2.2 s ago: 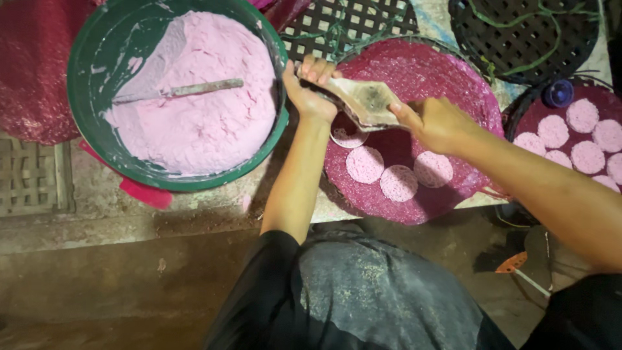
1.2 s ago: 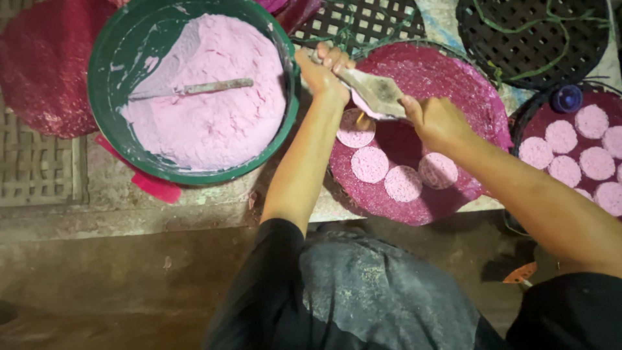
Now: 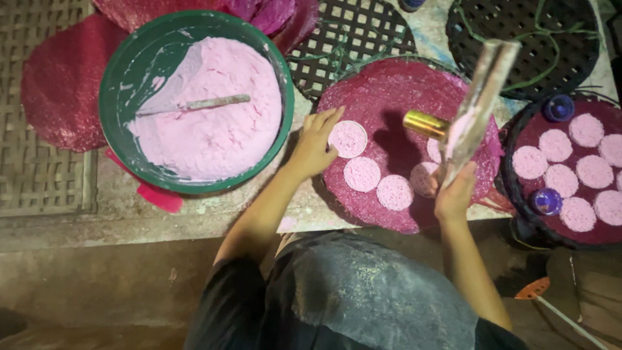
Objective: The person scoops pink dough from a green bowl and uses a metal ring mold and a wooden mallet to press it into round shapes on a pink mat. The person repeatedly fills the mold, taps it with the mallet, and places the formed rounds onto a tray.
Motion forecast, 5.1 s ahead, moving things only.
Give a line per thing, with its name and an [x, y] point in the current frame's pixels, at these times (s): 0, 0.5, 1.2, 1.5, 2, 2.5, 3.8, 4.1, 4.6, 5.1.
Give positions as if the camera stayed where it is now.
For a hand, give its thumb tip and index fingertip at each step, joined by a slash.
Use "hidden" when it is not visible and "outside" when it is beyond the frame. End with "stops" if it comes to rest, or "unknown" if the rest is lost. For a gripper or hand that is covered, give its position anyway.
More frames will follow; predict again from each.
wooden dough press with brass nozzle: [465, 131] [495, 149] [293, 259] [227, 293] [143, 138] [98, 97] [157, 116] [149, 125] [131, 122] [111, 121]
white ring mold: [347, 139] [362, 105] [372, 100] stops
thin dough spatula: [192, 105] [192, 105] [192, 105] [192, 105] [192, 105] [190, 95] [186, 112] [152, 124] [127, 122] [147, 103]
left hand: [334, 150]/[342, 110] [360, 128]/[359, 69] [302, 277]/[313, 247] [222, 287]/[233, 260] [158, 183]/[172, 168] [132, 112]/[132, 113] [184, 148]/[160, 106] [160, 142]/[147, 119] [146, 134]/[138, 113] [142, 131]/[146, 121]
right hand: [474, 164]/[444, 164] [492, 187]/[465, 183] [345, 273]/[346, 215] [263, 295]/[277, 272] [185, 75]/[151, 52] [225, 92]/[215, 90] [207, 110]/[204, 108] [193, 122]/[175, 113] [166, 115]/[151, 103] [185, 98]/[174, 87]

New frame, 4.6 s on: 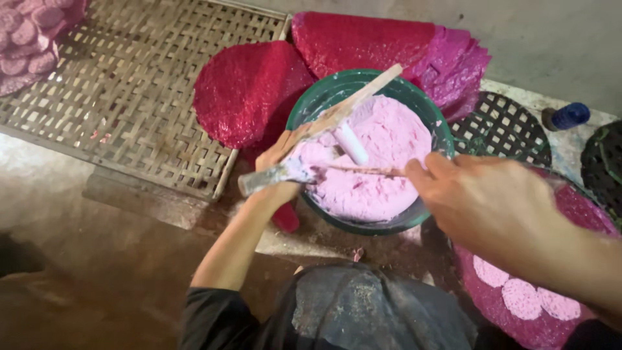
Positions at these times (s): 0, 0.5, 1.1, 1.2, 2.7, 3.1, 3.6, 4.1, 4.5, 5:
wooden dough press with brass nozzle: [313, 151] [296, 144] [283, 136] [302, 134] [268, 122] [407, 200] [469, 313] [580, 295] outside outside
thin dough spatula: [369, 170] [373, 154] [359, 152] [349, 141] [397, 131] [369, 158] stops
round tray with pink mat: [539, 251] [539, 251] [539, 251] [539, 251] [539, 251] [539, 251] [539, 251] [539, 251] [508, 250] [530, 255]
left hand: [322, 166]/[320, 145] [319, 161]/[322, 154] [308, 144]/[306, 129] [311, 136]/[301, 116] [286, 134]/[271, 120] [372, 238]/[391, 223] [435, 327]/[461, 303] [524, 268]/[553, 241] [449, 193]/[451, 183] [460, 287]/[465, 235]
right hand: [431, 186]/[415, 169] [433, 170]/[420, 155] [398, 175]/[388, 157] [363, 164]/[355, 137] [409, 164]/[397, 151] [486, 178]/[419, 135] outside outside/[553, 305] outside/[602, 333] outside/[571, 316]

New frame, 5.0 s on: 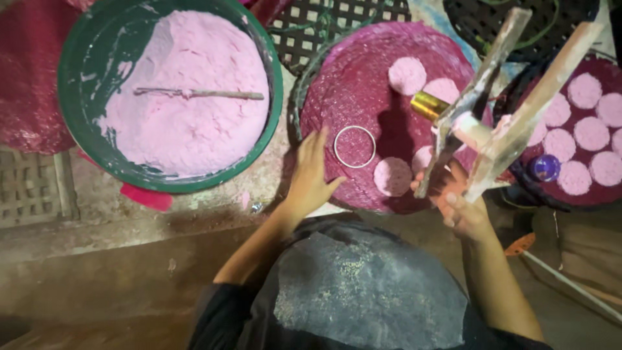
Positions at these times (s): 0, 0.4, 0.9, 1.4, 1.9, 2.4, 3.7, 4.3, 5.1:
wooden dough press with brass nozzle: [476, 134] [495, 154] [408, 168] [413, 140] [406, 142] [388, 135] [528, 162] [545, 178] [547, 157]
white ring mold: [355, 147] [370, 158] [376, 160] stops
left hand: [343, 178]/[321, 129] [365, 181]/[362, 125] [356, 93]/[391, 81] [327, 81]/[344, 77] [327, 92]/[342, 91] [318, 72]/[328, 74] [381, 183]/[391, 144] [392, 161]/[391, 157] [357, 176]/[365, 122]
right hand: [450, 198]/[436, 159] [457, 215]/[446, 177] [467, 202]/[415, 204] [465, 146]/[440, 184] [440, 152]/[443, 190] [423, 150]/[416, 179] [535, 217]/[499, 168] [554, 236]/[516, 193] [560, 212]/[525, 166]

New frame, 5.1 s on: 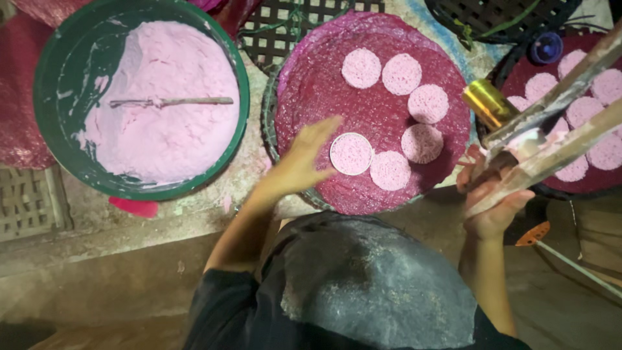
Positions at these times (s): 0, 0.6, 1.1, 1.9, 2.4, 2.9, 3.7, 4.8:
wooden dough press with brass nozzle: [525, 141] [535, 159] [537, 152] [539, 161] [424, 107] [400, 104] [401, 101] [434, 65]
white ring mold: [351, 154] [345, 106] [155, 141] [386, 123] stops
left hand: [335, 173]/[337, 118] [348, 137]/[338, 67] [179, 147]/[105, 116] [388, 120]/[373, 85] [322, 51]/[363, 62] [308, 71]/[332, 83] [315, 62]/[337, 72] [366, 96]/[360, 80]
right hand: [538, 199]/[505, 152] [538, 219]/[504, 182] [542, 207]/[512, 168] [547, 220]/[513, 175] [465, 109]/[456, 146] [433, 100]/[453, 135] [433, 94]/[450, 126] [470, 80]/[456, 107]

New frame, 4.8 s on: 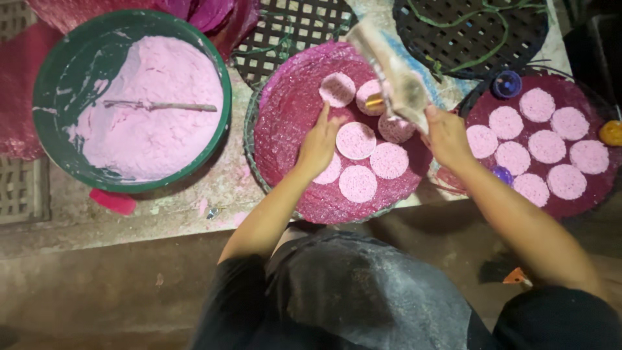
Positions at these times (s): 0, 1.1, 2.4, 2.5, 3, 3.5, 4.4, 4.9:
wooden dough press with brass nozzle: [400, 92] [485, 139] [470, 154] [466, 150] [433, 120] [366, 153] [37, 226] [41, 114]
white ring mold: [356, 140] [307, 118] [306, 116] [303, 116] [269, 92] [318, 120] stops
left hand: [338, 116]/[337, 103] [317, 139]/[294, 90] [306, 140]/[301, 128] [299, 135]/[297, 128] [267, 123]/[267, 118] [315, 177]/[327, 153] outside [79, 132]/[85, 131]
right hand: [430, 107]/[421, 132] [498, 176]/[461, 168] [471, 193]/[437, 180] [473, 187]/[440, 176] [441, 155]/[415, 153] [367, 200]/[375, 191] [158, 237]/[165, 216] [174, 100]/[177, 88]

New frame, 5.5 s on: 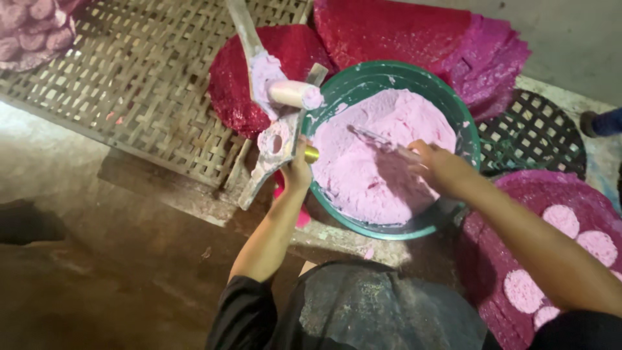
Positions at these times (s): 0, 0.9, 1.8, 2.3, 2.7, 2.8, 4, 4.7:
wooden dough press with brass nozzle: [280, 119] [280, 117] [282, 109] [275, 110] [340, 156] [348, 161] [341, 161] [371, 148]
thin dough spatula: [391, 146] [368, 170] [380, 116] [352, 149] [416, 175] [420, 179] [404, 185] [399, 166]
left hand: [301, 137]/[304, 136] [302, 136]/[304, 131] [304, 130]/[308, 130] [300, 125]/[300, 122] [346, 172]/[338, 137] [354, 174]/[349, 135] [349, 165]/[348, 140] [376, 161]/[376, 118]
right hand: [413, 168]/[412, 150] [372, 178]/[361, 157] [391, 123]/[390, 123] [379, 159]/[366, 148] [444, 182]/[428, 170] [445, 184]/[431, 171] [475, 210]/[455, 196] [432, 184]/[427, 171]

